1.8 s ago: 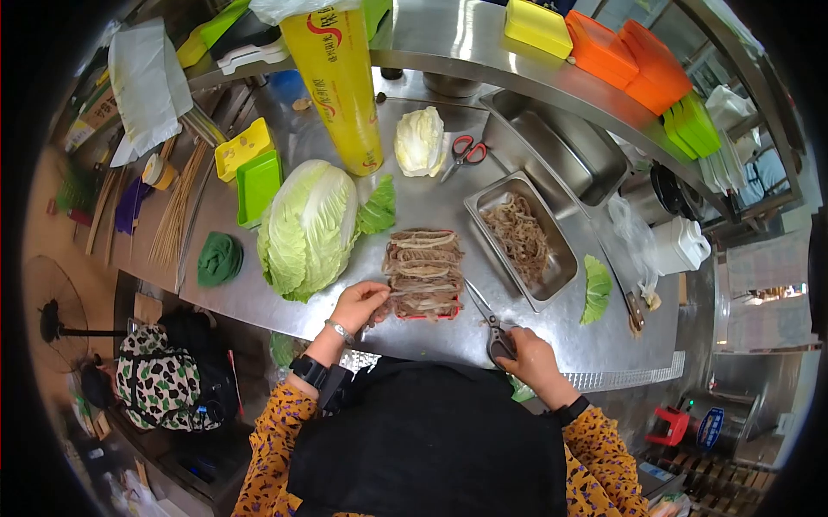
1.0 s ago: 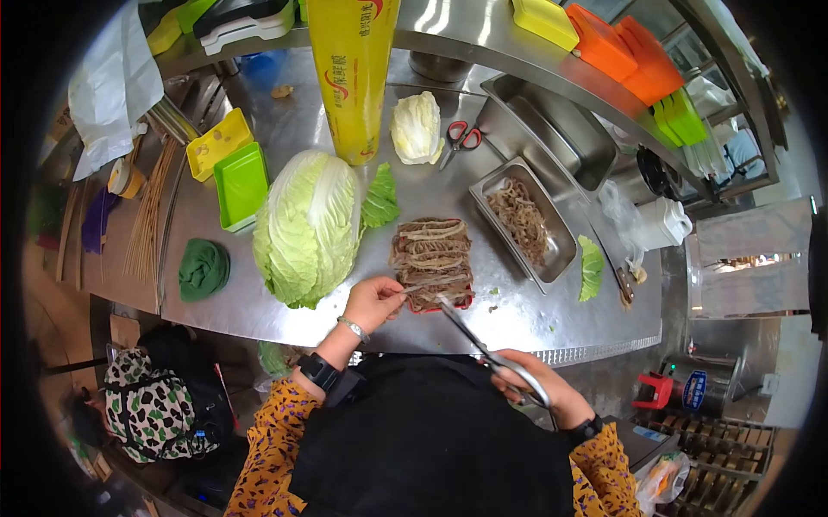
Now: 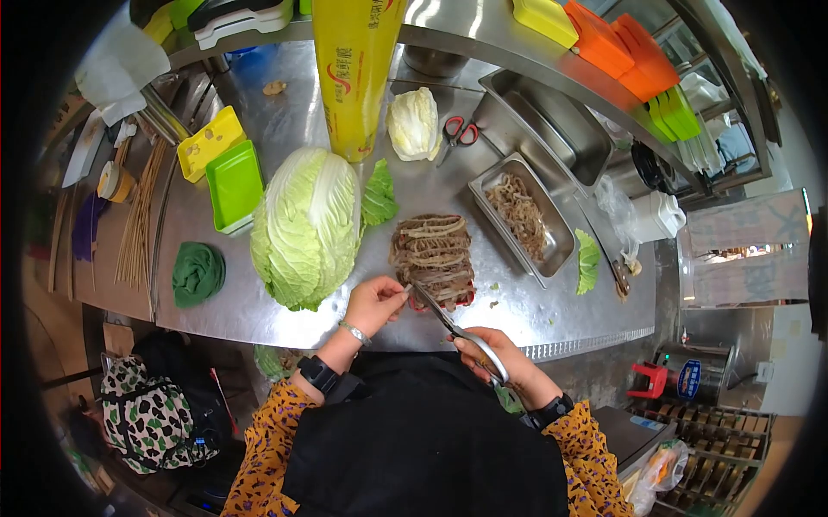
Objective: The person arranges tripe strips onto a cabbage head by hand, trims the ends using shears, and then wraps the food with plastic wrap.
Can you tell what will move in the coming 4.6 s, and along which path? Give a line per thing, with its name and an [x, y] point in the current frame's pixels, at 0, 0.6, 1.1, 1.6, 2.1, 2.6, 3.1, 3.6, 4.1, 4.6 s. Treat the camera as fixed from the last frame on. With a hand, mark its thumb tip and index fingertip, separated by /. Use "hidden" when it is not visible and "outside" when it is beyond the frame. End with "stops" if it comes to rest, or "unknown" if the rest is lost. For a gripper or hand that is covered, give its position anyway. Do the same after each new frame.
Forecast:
silver kitchen shears: [457, 332] [509, 293] [518, 301] [518, 301] [518, 301] [512, 306] [520, 309] [483, 286] [473, 290] [466, 306]
single tripe strip: [419, 286] [433, 306] [467, 336] [454, 298] [453, 297] hidden hidden hidden hidden hidden
left hand: [406, 295]/[402, 294] [427, 316]/[423, 309] [450, 346]/[451, 338] [437, 304]/[438, 300] [436, 304]/[433, 302] [484, 296]/[474, 230] [474, 265]/[477, 222] [468, 254]/[471, 224] stops
right hand: [457, 342]/[451, 346] [505, 324]/[510, 296] [485, 333]/[486, 330] [471, 298]/[473, 294] [472, 298]/[473, 290] [536, 335]/[548, 311] [531, 333]/[540, 309] [497, 308]/[499, 287] [489, 300]/[484, 287] [481, 322]/[479, 307]

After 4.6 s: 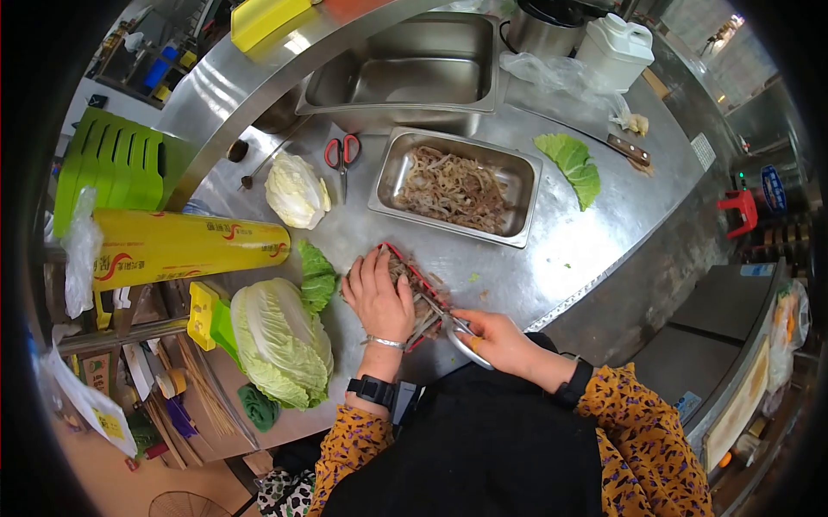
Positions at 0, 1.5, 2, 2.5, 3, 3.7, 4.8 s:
silver kitchen shears: [448, 319] [513, 320] [498, 329] [483, 337] [471, 316] [509, 310] [432, 331]
red tray of tripe strips: [404, 297] [392, 292] [391, 293] [396, 298] [391, 299] [407, 290] [415, 282]
left hand: [402, 279]/[386, 253] [444, 307]/[444, 302] [432, 308]/[428, 304] [377, 287]/[357, 262] [356, 302]/[334, 287] [383, 296]/[352, 287] [361, 301]/[365, 286]
right hand: [457, 338]/[455, 317] [527, 340]/[515, 317] [515, 350]/[504, 327] [494, 361]/[486, 335] [478, 332]/[467, 311] [520, 336]/[507, 312] [437, 359]/[430, 332]

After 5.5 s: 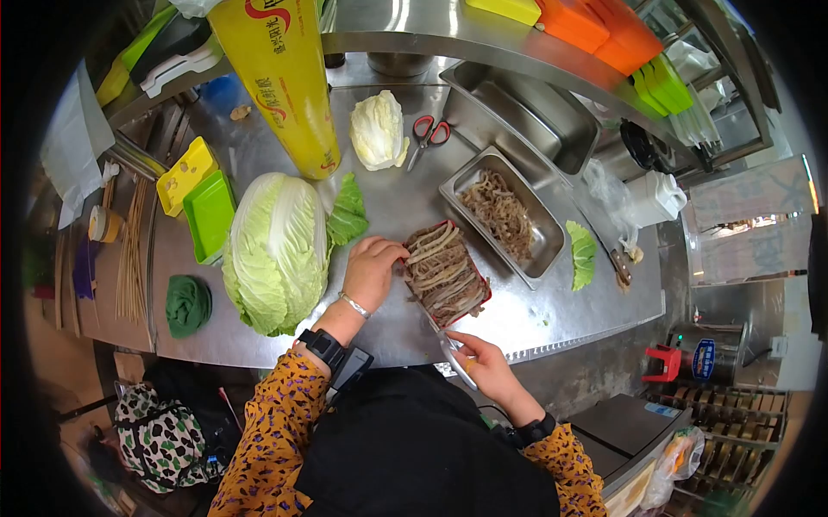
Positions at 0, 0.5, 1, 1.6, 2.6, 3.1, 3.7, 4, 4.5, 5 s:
silver kitchen shears: [442, 339] [444, 328] [457, 344] [468, 354] [484, 355] [474, 352] [466, 341] [469, 343] [479, 349] [532, 381]
left hand: [389, 262]/[403, 255] [385, 263]/[403, 254] [387, 274]/[403, 264] [425, 324]/[412, 285] [424, 300]/[431, 292] [412, 307]/[418, 295] [409, 300]/[415, 281] [405, 301]/[407, 281] [419, 291]/[419, 285] [409, 297]/[415, 286]
right hand: [451, 358]/[448, 336] [448, 345]/[448, 323] [461, 357]/[460, 337] [474, 366]/[470, 348] [496, 376]/[487, 355] [483, 364]/[477, 348] [474, 358]/[467, 339] [478, 357]/[470, 341] [486, 363]/[476, 346] [533, 387]/[525, 361]

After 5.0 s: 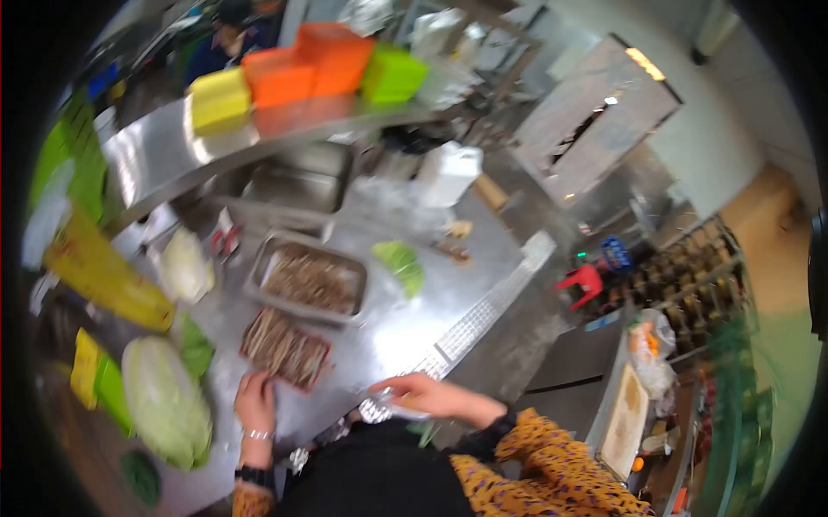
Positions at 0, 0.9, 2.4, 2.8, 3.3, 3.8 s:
silver kitchen shears: [386, 399] [376, 327] [380, 325] stops
left hand: [267, 386]/[265, 375] [330, 368]/[330, 355] [335, 355]/[334, 349] [330, 346]/[329, 333] [334, 347]/[333, 339] [335, 347]/[334, 342]
right hand: [388, 404]/[370, 387] [398, 337]/[389, 320] [401, 335]/[394, 321] stops

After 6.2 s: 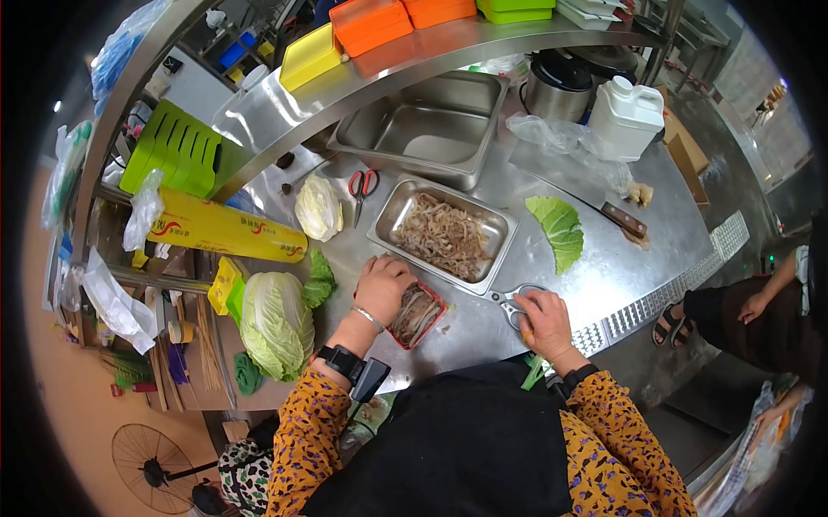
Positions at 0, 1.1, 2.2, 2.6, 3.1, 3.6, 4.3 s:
red tray of tripe strips: [404, 305] [399, 295] [397, 320] [386, 326] [381, 328] [380, 330] [354, 333]
left hand: [401, 287]/[413, 280] [429, 314]/[435, 305] [349, 331]/[352, 321] [354, 346]/[354, 342] [351, 347]/[349, 345] [350, 346]/[346, 340] [308, 375]/[292, 363]
right hand: [526, 319]/[520, 298] [526, 318]/[520, 298] [446, 325]/[438, 301] [428, 324]/[423, 308] [428, 327]/[426, 309] [427, 324]/[428, 306] [455, 333]/[450, 314]

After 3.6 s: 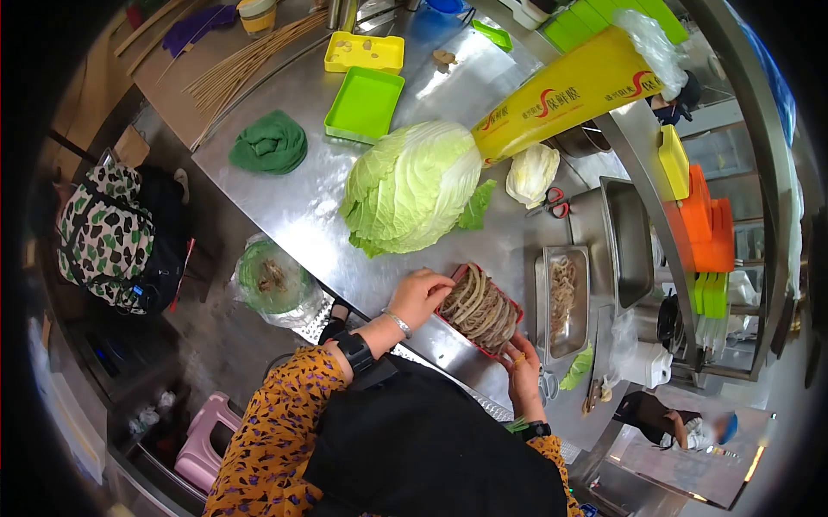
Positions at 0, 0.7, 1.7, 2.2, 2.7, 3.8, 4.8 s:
yellow plastic wrap roll: [563, 98] [563, 98] [563, 98] [563, 98] [547, 103] [414, 315] [444, 377]
crumpled clear plastic wad: [653, 49] [653, 49] [653, 49] [653, 49] [615, 63] [210, 243] [579, 236]
large napa cabbage: [411, 187] [411, 187] [429, 159] stops
left hand: [446, 292]/[450, 284] [428, 293]/[448, 274] [412, 239]/[461, 204] [684, 99]/[721, 60] [619, 104]/[635, 68] [227, 233]/[236, 218] [581, 254]/[593, 219]
right hand: [509, 346]/[512, 331] [515, 370]/[519, 353] [500, 355]/[506, 337] [501, 391]/[508, 378] [512, 400]/[516, 390] [563, 358]/[561, 349] [530, 423]/[531, 422]

